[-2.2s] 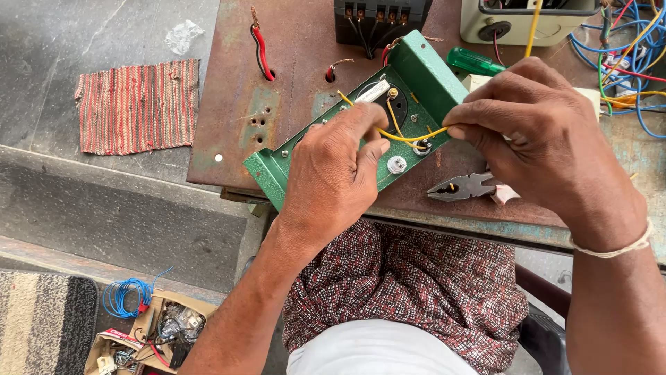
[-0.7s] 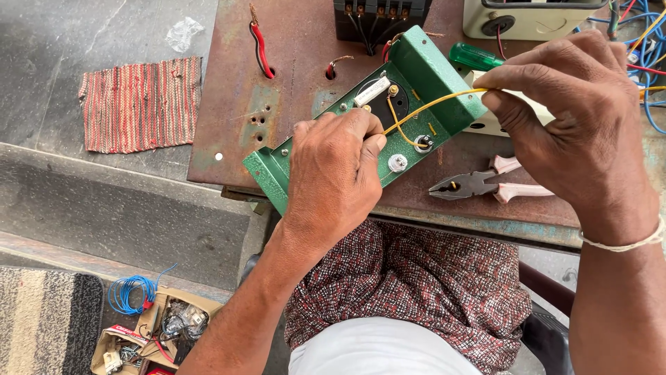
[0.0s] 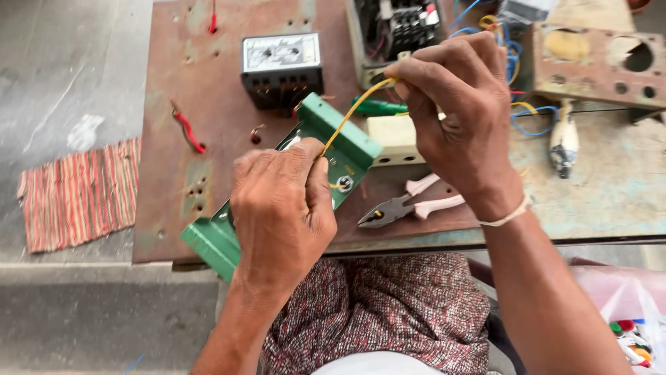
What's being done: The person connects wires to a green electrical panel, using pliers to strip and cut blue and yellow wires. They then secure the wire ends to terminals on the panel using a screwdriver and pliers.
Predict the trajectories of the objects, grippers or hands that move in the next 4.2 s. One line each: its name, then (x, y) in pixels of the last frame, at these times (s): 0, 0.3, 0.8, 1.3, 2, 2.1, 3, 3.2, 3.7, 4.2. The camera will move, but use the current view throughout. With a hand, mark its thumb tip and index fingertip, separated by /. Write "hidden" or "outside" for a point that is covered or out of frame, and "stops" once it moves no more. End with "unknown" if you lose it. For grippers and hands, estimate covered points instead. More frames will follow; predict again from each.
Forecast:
yellow wire: (383, 83) (416, 62) outside (442, 17) (445, 30) stops
yellow wire: (491, 23) (491, 23) (491, 23) (540, 17) (429, 2) outside (345, 74) stops
long blue wire: (510, 52) (510, 52) (510, 52) (506, 3) (411, 109) (407, 108) (575, 19) (550, 19) (418, 26) (415, 59)
tangle of coloured wires with indicator lamps: (510, 78) (510, 78) (481, 67) (506, 65) (555, 64) stops
left hand: (322, 162)/(319, 149) (358, 149)/(354, 147) (370, 83)/(376, 95) (381, 96)/(359, 52) (394, 81)/(400, 86) (387, 78)/(392, 81) (436, 117)/(437, 60) (467, 147)/(481, 102) (408, 69)/(432, 123) (398, 105)/(371, 92)
right hand: (402, 83)/(394, 77) (399, 71)/(401, 55) (486, 68)/(506, 64) (510, 47)/(528, 46) (416, 125)/(418, 110) (429, 123)/(428, 110) (540, 43)/(517, 37) (531, 46)/(502, 46) (435, 155)/(422, 91) (492, 83)/(500, 77)

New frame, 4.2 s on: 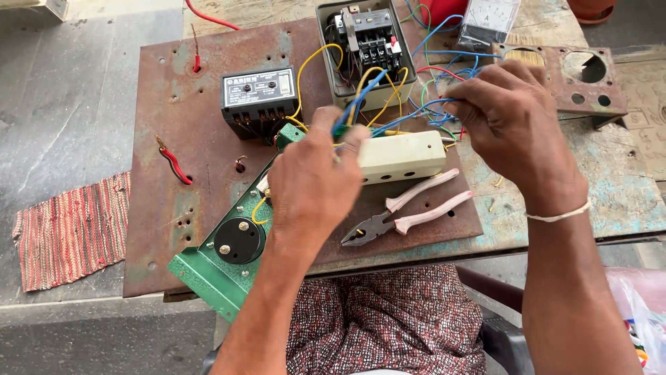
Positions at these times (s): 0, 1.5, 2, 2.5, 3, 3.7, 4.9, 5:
long blue wire: (369, 89) hidden (313, 31) (230, 35) (274, 27) (279, 23) (65, 174) (19, 187)
left hand: (360, 129)/(338, 118) (299, 112)/(317, 152) (256, 111)/(290, 79) (178, 97)/(208, 142) (218, 94)/(245, 142) (252, 97)/(267, 156) (235, 133)/(132, 77) (245, 130)/(124, 56)
right hand: (446, 104)/(453, 99) outside/(499, 29) (375, 108)/(372, 90) (444, 64)/(446, 58) (470, 38)/(462, 69) (379, 109)/(360, 116) (344, 108)/(371, 138) (339, 128)/(380, 150)

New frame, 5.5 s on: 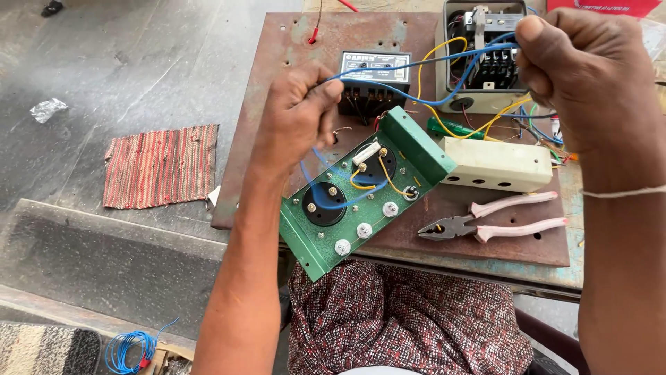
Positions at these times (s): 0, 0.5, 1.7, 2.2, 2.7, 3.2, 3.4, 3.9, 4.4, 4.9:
long blue wire: (401, 69) (361, 42) (319, 77) (319, 77) (317, 79) (319, 84) (314, 78) (349, 42) (280, 117) (285, 118)
left hand: (341, 81)/(339, 100) (307, 82)/(312, 92) (305, 118)/(290, 101) (322, 133)/(299, 107) (319, 139)/(307, 127) (320, 136)/(309, 126) (317, 134)/(307, 124) (340, 58)/outside (393, 81)/(394, 81) (387, 88)/(391, 106)
right hand: (526, 20)/(523, 61) outside (354, 23)/(365, 23) (361, 13)/(365, 28) (372, 0)/(369, 20) (367, 21)/(375, 32) (359, 1)/(361, 21) (349, 3)/outside (467, 44)/(426, 59) (449, 120)/(431, 97)

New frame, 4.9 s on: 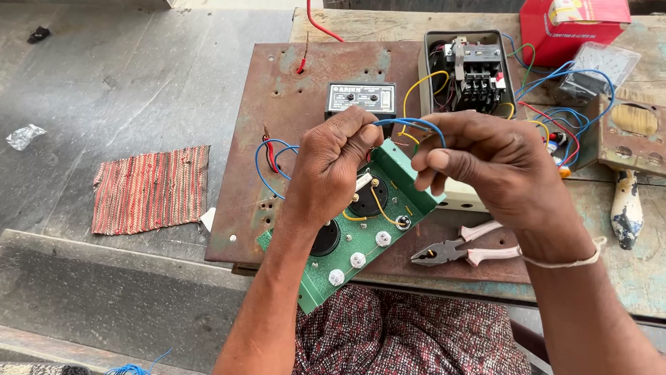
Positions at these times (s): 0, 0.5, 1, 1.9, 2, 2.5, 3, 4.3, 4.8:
long blue wire: (276, 156) (284, 152) (291, 152) (305, 148) (306, 150) (304, 149) (309, 150) (304, 160) (305, 160)
pink-handled pliers: (466, 246) (466, 246) (466, 246) (466, 246) (466, 246) (466, 246) (465, 236) (450, 202) (455, 196)
left hand: (376, 126)/(379, 142) (387, 142)/(390, 164) (426, 154)/(429, 146) (423, 170)/(423, 167) (424, 172)/(424, 169) (421, 165)/(420, 162) (421, 155)/(426, 163) (425, 157)/(426, 155) (431, 170)/(434, 163)
right hand: (436, 157)/(419, 132) (462, 145)/(443, 131) (438, 158)/(439, 153) (447, 183)/(434, 183) (439, 182)/(437, 175) (450, 229)/(454, 196) (458, 257)/(447, 222) (436, 258)/(414, 214) (430, 237)/(429, 213)

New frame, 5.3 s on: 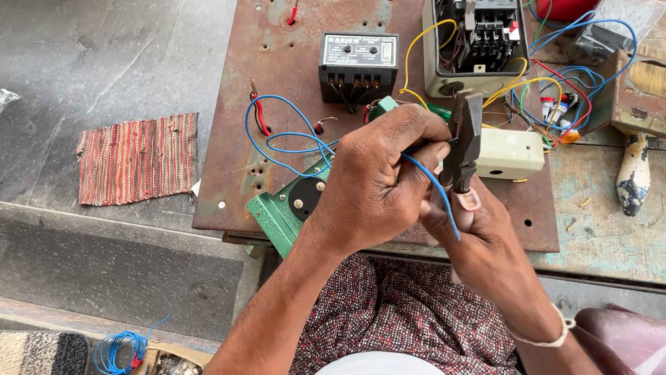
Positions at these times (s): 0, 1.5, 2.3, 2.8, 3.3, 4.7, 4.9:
long blue wire: (287, 134) (290, 157) (285, 154) (286, 154) stops
pink-handled pliers: (462, 177) (523, 140) (454, 166) (448, 168) (449, 169) (449, 180) (454, 194)
left hand: (437, 148)/(441, 143) (432, 176)/(437, 148) (411, 134)/(425, 132) (423, 139)/(424, 136) (416, 149)/(421, 133) (427, 158)/(427, 137) (432, 179)/(435, 167)
right hand: (420, 207)/(428, 196) (452, 172)/(466, 169) (440, 197)/(447, 142) (424, 197)/(433, 170) (427, 213)/(422, 173) (459, 181)/(428, 159) (432, 151)/(429, 142)

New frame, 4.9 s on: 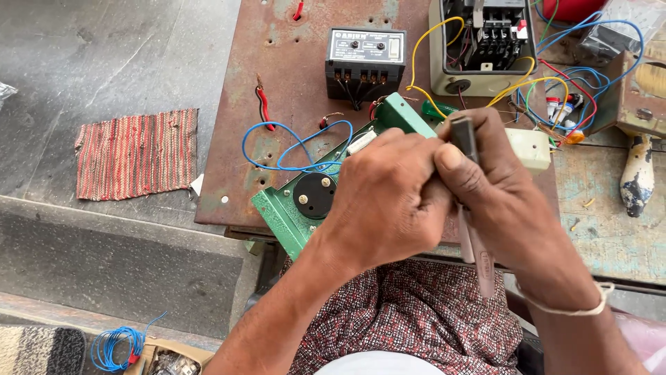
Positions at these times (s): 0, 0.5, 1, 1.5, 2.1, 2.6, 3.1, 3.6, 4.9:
long blue wire: (293, 146) (299, 155) (306, 152) (371, 174) (250, 147) (266, 137) (281, 151) (291, 151) (295, 153)
pink-handled pliers: (471, 198) (468, 229) (479, 217) (485, 210) (475, 208) stops
left hand: (442, 180)/(446, 167) (413, 179)/(428, 200) (415, 174)/(401, 186) (378, 137)/(378, 129) (357, 133)/(355, 133) (356, 148)/(351, 151) (359, 178)/(359, 174) (385, 193)/(380, 171) (391, 189)/(393, 177)
right hand: (444, 151)/(440, 142) (566, 104)/(514, 156) (442, 206)/(459, 188) (429, 232)/(440, 210) (420, 224)/(431, 187) (373, 190)/(376, 160) (387, 179)/(393, 170) (398, 184)/(408, 179) (402, 179)/(415, 175)

